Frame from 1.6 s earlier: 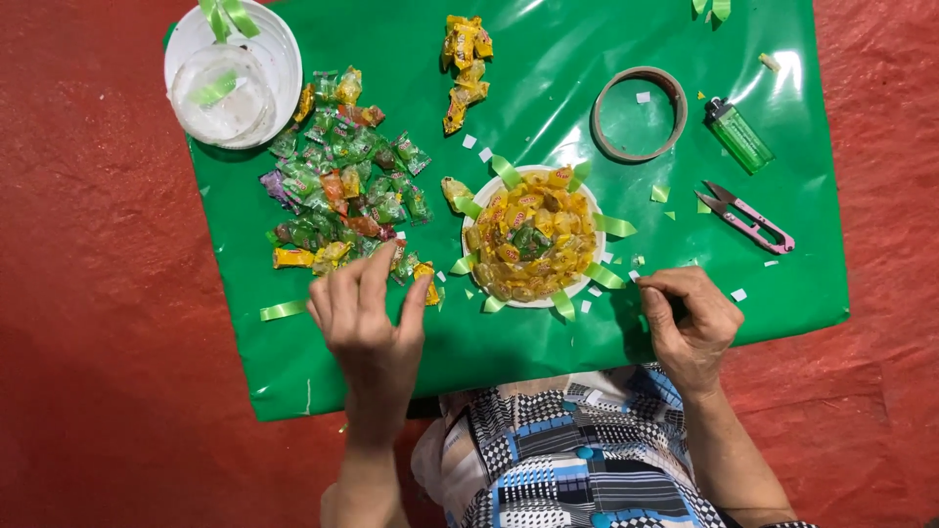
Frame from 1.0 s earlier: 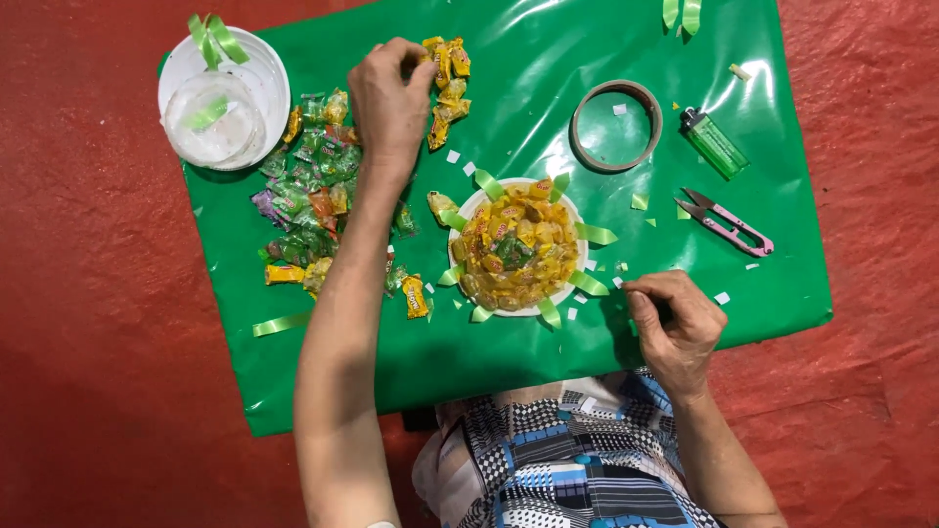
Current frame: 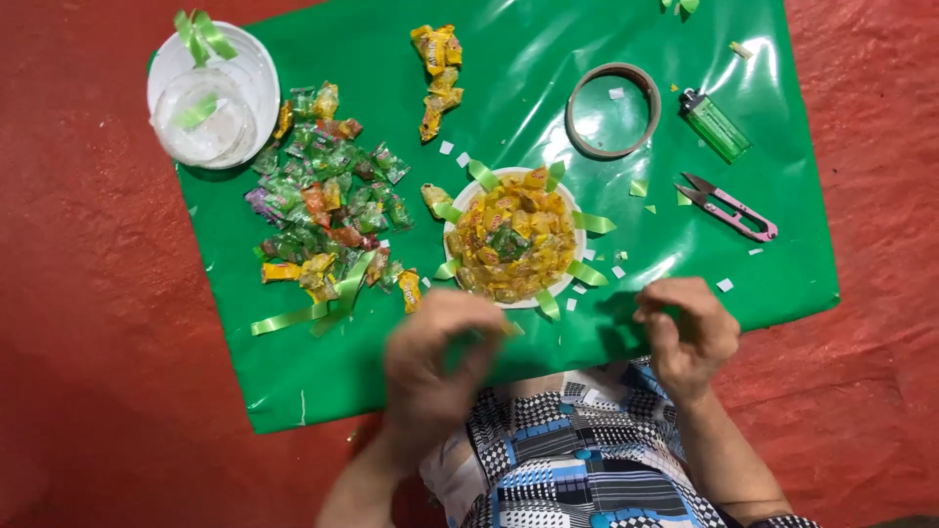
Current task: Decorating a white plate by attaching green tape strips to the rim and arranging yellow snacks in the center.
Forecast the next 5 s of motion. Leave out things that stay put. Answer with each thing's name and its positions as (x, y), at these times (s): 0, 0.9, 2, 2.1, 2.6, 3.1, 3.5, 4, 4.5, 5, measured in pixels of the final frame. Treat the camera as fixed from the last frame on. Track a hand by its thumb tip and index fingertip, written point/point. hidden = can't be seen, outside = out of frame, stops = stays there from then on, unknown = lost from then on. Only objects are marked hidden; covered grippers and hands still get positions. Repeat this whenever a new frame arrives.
yellow wrapped candy: (503, 329) (611, 425) (593, 410) (596, 412) (576, 403) (624, 378) (682, 322) (667, 307) (673, 307) (663, 306)
left hand: (499, 331)/(497, 317) (593, 423)/(596, 419) (586, 410)/(591, 403) (585, 411)/(592, 404) (590, 412)/(572, 390) (510, 353)/(502, 322) (521, 146)/(530, 142) (534, 139)/(543, 169) (535, 144)/(544, 174) (537, 155)/(552, 163)
right hand: (654, 313)/(645, 297) (614, 434)/(606, 421) (592, 419)/(601, 388) (591, 414)/(604, 395) (589, 416)/(601, 396) (622, 383)/(632, 363) (687, 337)/(681, 307) (685, 316)/(649, 276) (679, 320)/(678, 294) (666, 318)/(673, 290)

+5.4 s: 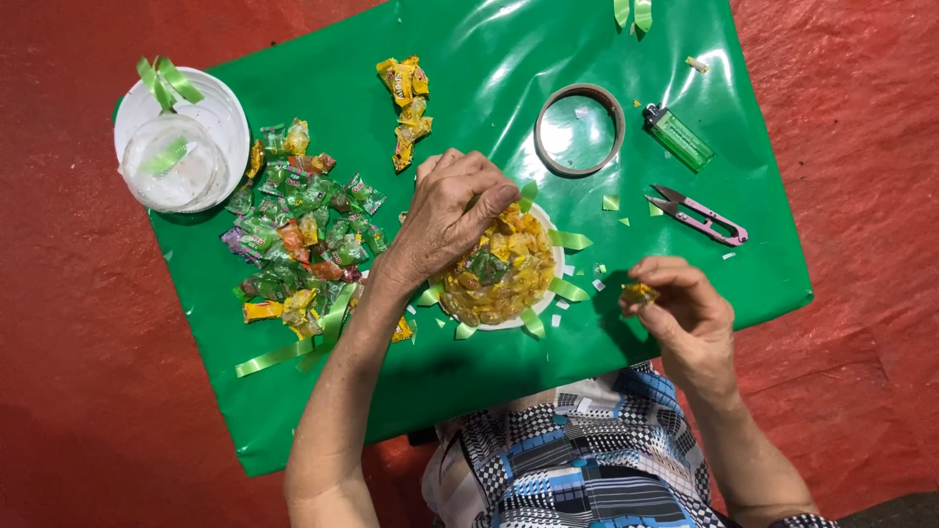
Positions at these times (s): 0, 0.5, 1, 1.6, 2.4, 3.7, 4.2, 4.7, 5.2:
yellow wrapped candy: (637, 295) (577, 209) (529, 206) (525, 206) (524, 207) (554, 186) (557, 184) (558, 148) (385, 175)
left hand: (510, 184)/(521, 198) (512, 184)/(519, 198) (511, 185)/(514, 202) (513, 186)/(510, 205) (510, 185)/(504, 208) (515, 188)/(519, 195) (509, 184)/(524, 188) (322, 114)/(342, 115) (301, 127)/(315, 125)
right hand: (641, 306)/(647, 281) (579, 216)/(574, 194) (532, 209)/(526, 192) (530, 206)/(520, 194) (529, 208)/(522, 196) (559, 190)/(557, 168) (561, 187)/(561, 165) (558, 159)/(562, 127) (384, 160)/(388, 133)

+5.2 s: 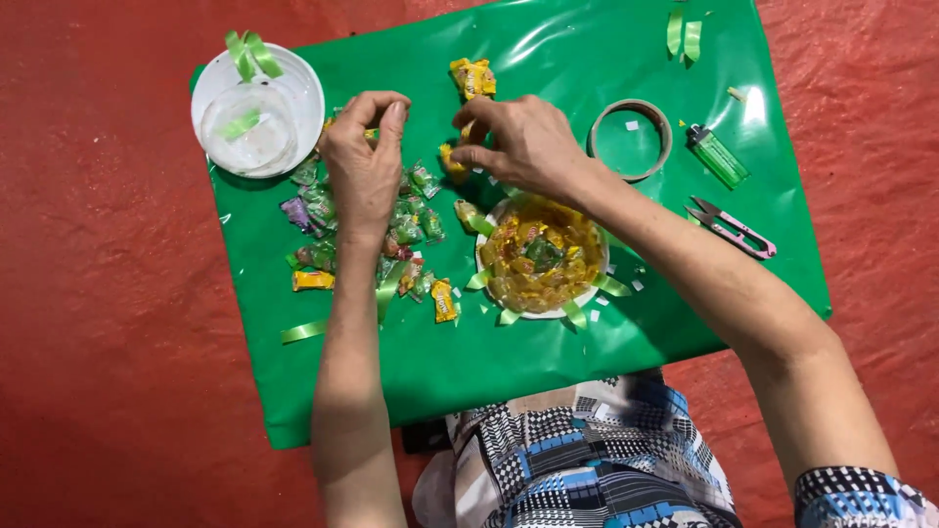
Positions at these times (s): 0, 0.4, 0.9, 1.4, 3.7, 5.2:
yellow wrapped candy: (471, 143) (466, 145) (508, 142) (552, 170) (496, 156) (481, 158)
left hand: (396, 103)/(407, 104) (395, 103)/(406, 105) (487, 129)/(487, 140) (531, 159)/(529, 165) (503, 170)/(492, 143) (588, 186)/(581, 201)
right hand: (454, 148)/(460, 124) (466, 140)/(466, 128) (501, 165)/(501, 138) (571, 163)/(557, 136) unknown

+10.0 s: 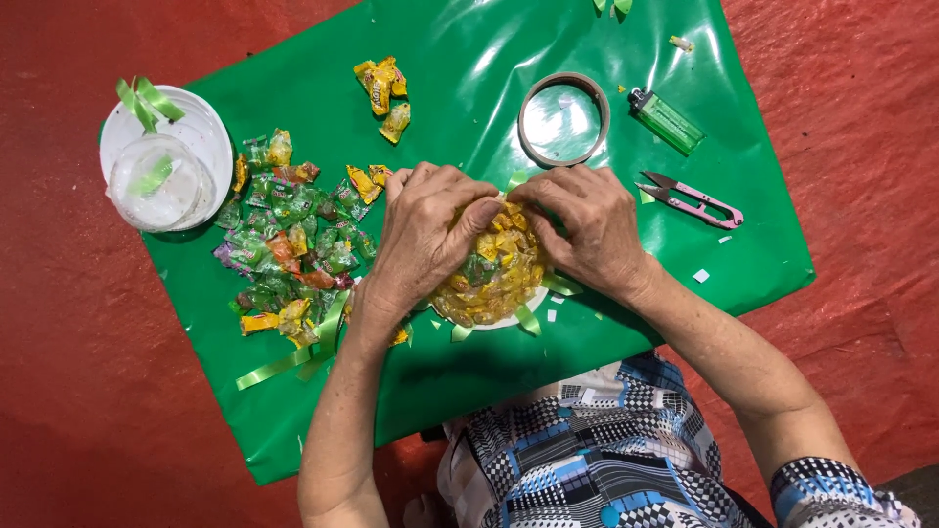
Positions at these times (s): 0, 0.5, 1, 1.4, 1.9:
left hand: (498, 205)/(500, 200) (468, 184)/(486, 163) (478, 204)/(493, 175) (482, 207)/(497, 178) (468, 186)/(488, 173)

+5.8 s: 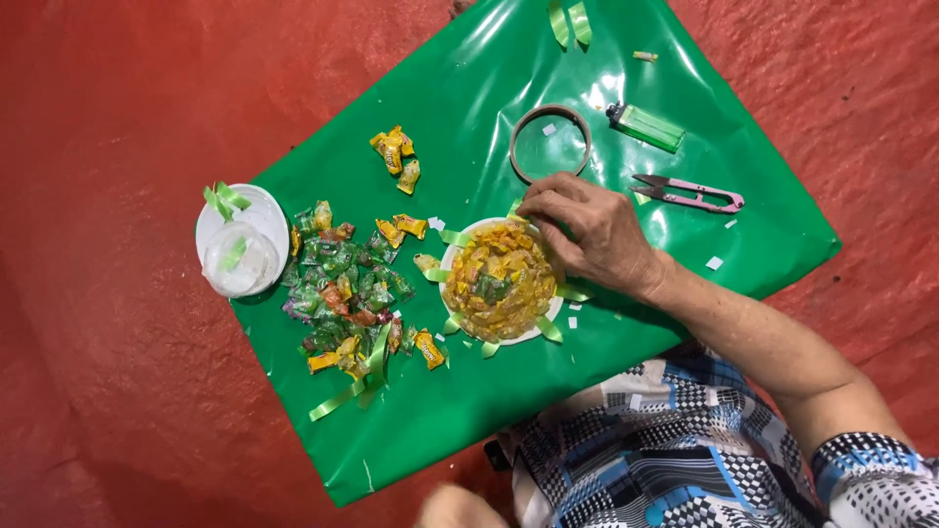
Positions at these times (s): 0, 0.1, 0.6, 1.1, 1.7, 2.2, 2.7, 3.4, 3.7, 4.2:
yellow wrapped candy: (408, 176) (408, 176) (415, 163) (418, 226) (445, 233) (461, 241) (476, 230) stops
left hand: (347, 459)/(352, 451) (370, 353)/(374, 337) (423, 175)/(412, 162) (409, 226)/(402, 219) (440, 242)/(433, 232) (449, 242)/(449, 238) (449, 249)/(454, 242) (444, 253)/(455, 244) (440, 250)/(454, 236) (461, 241)/(459, 240)
right hand: (532, 211)/(517, 209) (538, 211)/(524, 198) (537, 193)/(523, 194) (535, 194)/(523, 198) (537, 194)/(524, 198) (536, 196)/(524, 200) (535, 198)/(525, 202) (537, 195)/(524, 197) (539, 200)/(525, 195) (513, 202)/(498, 201)

